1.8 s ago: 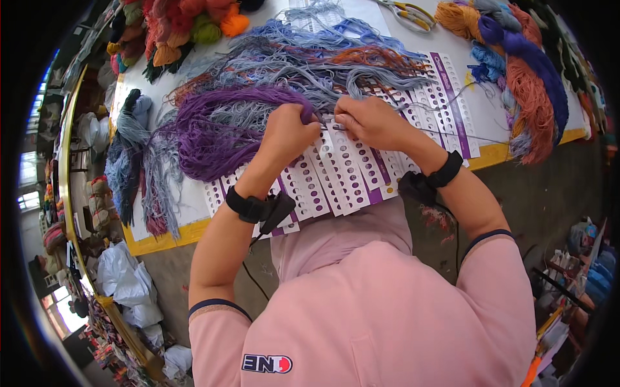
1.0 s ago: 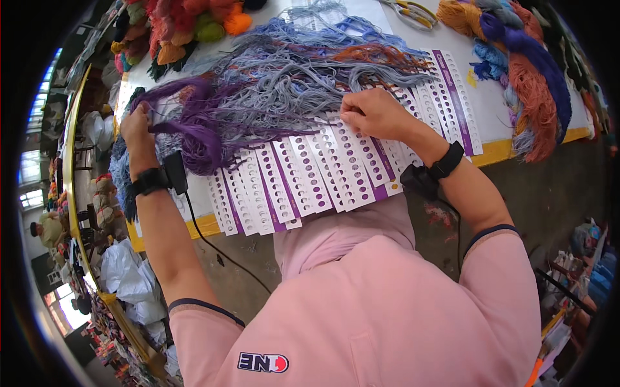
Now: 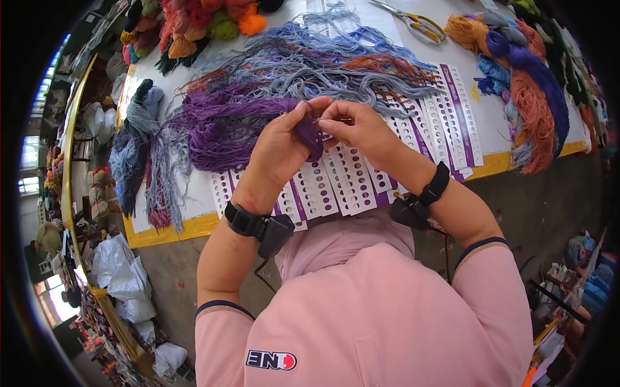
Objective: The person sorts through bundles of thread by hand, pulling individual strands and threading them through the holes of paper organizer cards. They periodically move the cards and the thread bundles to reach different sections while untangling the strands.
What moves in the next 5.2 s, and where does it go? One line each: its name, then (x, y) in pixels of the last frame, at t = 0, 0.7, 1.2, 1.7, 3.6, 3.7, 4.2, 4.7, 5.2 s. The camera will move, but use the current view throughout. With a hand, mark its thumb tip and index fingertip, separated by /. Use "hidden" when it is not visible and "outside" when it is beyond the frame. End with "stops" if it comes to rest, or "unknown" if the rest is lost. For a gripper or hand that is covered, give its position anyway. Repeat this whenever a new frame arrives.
purple thread bundle: (227, 124) (225, 124) (225, 122) (197, 135) (236, 113) (236, 113) (204, 117) (230, 118) (229, 121)
left hand: (303, 102)/(328, 103) (293, 103)/(321, 101) (294, 102)/(320, 101) (138, 116)/(142, 114) (340, 115)/(346, 121) (342, 115)/(349, 121) (163, 62)/(172, 57) (314, 96)/(339, 94) (310, 100)/(338, 97)
right hand: (321, 126)/(322, 128) (320, 128)/(317, 129) (329, 119)/(326, 124) (512, 67)/(512, 68) (362, 124)/(365, 123) (362, 124)/(365, 123) (371, 112)/(355, 108) (339, 116)/(339, 112) (327, 123)/(329, 127)

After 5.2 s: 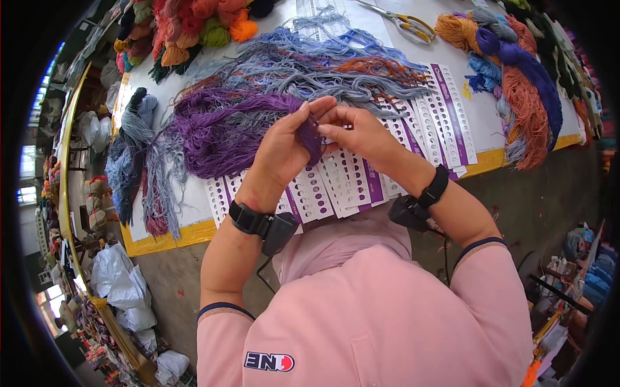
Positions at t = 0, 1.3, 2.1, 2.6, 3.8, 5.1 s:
purple thread bundle: (223, 128) (170, 144) (238, 122) (243, 119) (202, 132) hidden
left hand: (303, 104)/(330, 101) (97, 130)/(102, 123) (364, 125)/(360, 128) (360, 123)/(357, 126) (155, 94)/(161, 94) unknown
right hand: (320, 126)/(322, 130) (542, 100)/(540, 92) (382, 113)/(381, 115) (373, 118)/(374, 120) (377, 124)/(374, 124) (185, 342)/(167, 337)

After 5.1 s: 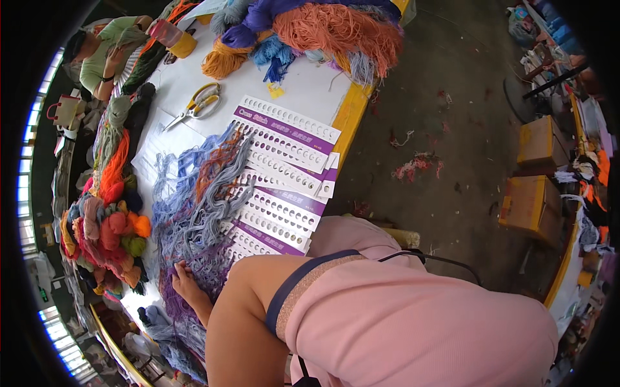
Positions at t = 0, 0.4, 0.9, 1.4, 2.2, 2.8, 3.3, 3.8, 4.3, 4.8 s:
purple thread bundle: hidden (185, 285) (185, 298) (170, 290) (186, 288) (181, 293) (166, 295) (191, 282) stops
right hand: outside outside (216, 375)/(209, 375) (245, 185)/(228, 203) (221, 226)/(228, 232) (219, 166)/(218, 179) (259, 92)/(255, 93) (258, 194)/(257, 191) (250, 194)/(250, 190) (249, 192)/(248, 188)

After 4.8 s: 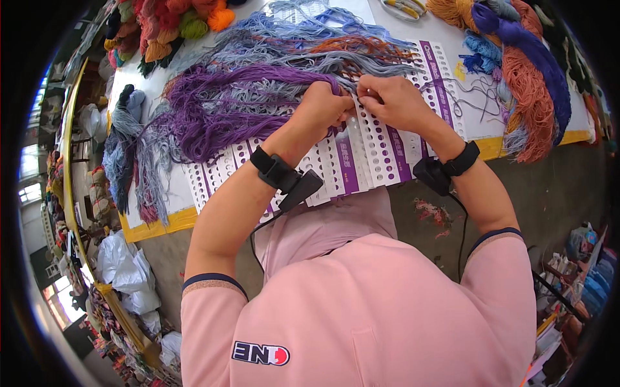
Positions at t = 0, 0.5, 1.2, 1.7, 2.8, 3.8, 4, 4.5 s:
purple thread bundle: (218, 106) (220, 104) (217, 105) (208, 107) (216, 106) (230, 117) (201, 119) (221, 104)
left hand: (355, 102)/(352, 105) (349, 102)/(348, 106) (354, 102)/(354, 107) (198, 50)/(206, 53) (306, 75)/(334, 69) (208, 70)/(207, 73) (156, 82)/(155, 86) (354, 95)/(363, 104)
right hand: (366, 99)/(367, 95) (358, 100)/(357, 95) (365, 104)/(367, 106) (375, 102)/(366, 100) (331, 97)/(329, 102) (500, 68)/(500, 73) (578, 109)/(580, 115) (380, 99)/(382, 102)

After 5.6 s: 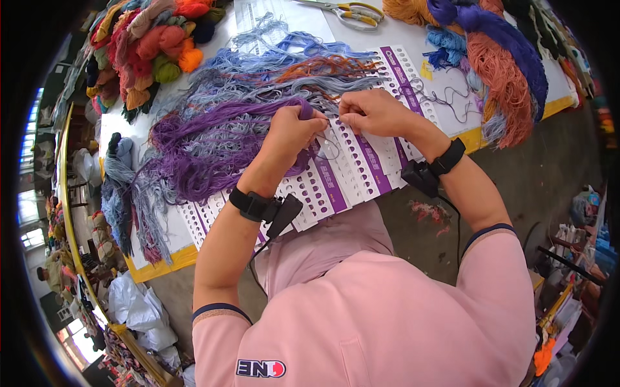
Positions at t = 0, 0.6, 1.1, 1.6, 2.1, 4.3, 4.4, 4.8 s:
purple thread bundle: (201, 147) (225, 132) (196, 148) (195, 149) (195, 150) (218, 139) (219, 138) (212, 142)
left hand: (322, 125)/(322, 123) (194, 92)/(186, 101) (277, 100)/(301, 95) (281, 107)/(309, 99) (278, 107)/(306, 100) (350, 117)/(348, 126) (351, 115)/(348, 126) (348, 114)/(346, 119)
right hand: (345, 120)/(348, 119) (351, 119)/(351, 121) (328, 121)/(332, 120) (300, 125)/(301, 133) (300, 124)/(301, 130) unknown

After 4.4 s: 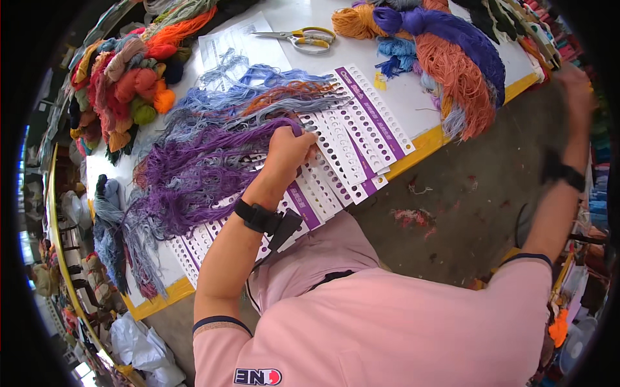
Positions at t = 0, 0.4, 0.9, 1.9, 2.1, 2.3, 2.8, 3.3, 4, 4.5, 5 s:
purple thread bundle: (196, 176) (190, 180) (189, 179) (188, 177) (188, 183) (174, 174) (182, 176) (184, 175) (171, 185) (200, 161) (200, 160)
left hand: (312, 139)/(310, 150) (308, 138)/(308, 143) (306, 140)/(308, 143) (302, 134)/(304, 139) (263, 126)/(260, 131) (138, 136)/(140, 138) (263, 130)/(286, 122) (261, 132)/(286, 123) (120, 155)/(118, 167) (323, 132)/(320, 118) (305, 112)/(310, 114)

